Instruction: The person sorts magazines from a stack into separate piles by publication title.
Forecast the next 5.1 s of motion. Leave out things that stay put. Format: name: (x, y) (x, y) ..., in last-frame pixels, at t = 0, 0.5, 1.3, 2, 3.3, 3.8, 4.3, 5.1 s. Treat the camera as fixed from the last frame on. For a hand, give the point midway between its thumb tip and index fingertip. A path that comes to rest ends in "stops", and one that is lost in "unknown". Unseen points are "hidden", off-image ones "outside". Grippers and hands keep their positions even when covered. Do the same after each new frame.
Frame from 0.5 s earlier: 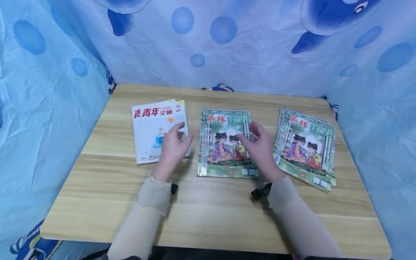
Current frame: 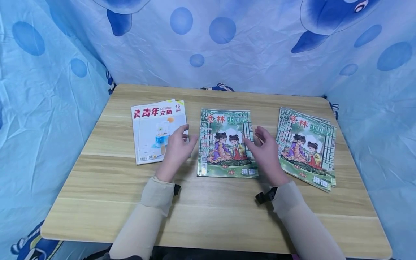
small bunch of green illustrated Yilin magazines: (226, 143) (226, 143) (226, 143) (227, 144) (228, 137) (243, 135) (261, 134) (295, 140)
left hand: (189, 130) (195, 133) (201, 142) (202, 143) (203, 135) (215, 133) (232, 131) (264, 131)
right hand: (248, 132) (251, 137) (251, 142) (249, 142) (246, 143) (263, 142) (284, 143) (313, 151)

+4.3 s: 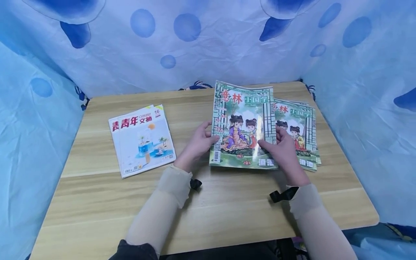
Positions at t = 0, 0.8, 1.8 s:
small bunch of green illustrated Yilin magazines: (243, 127) (276, 128) (294, 135)
left hand: (214, 128) (246, 124) (265, 130)
right hand: (266, 132) (295, 136) (312, 141)

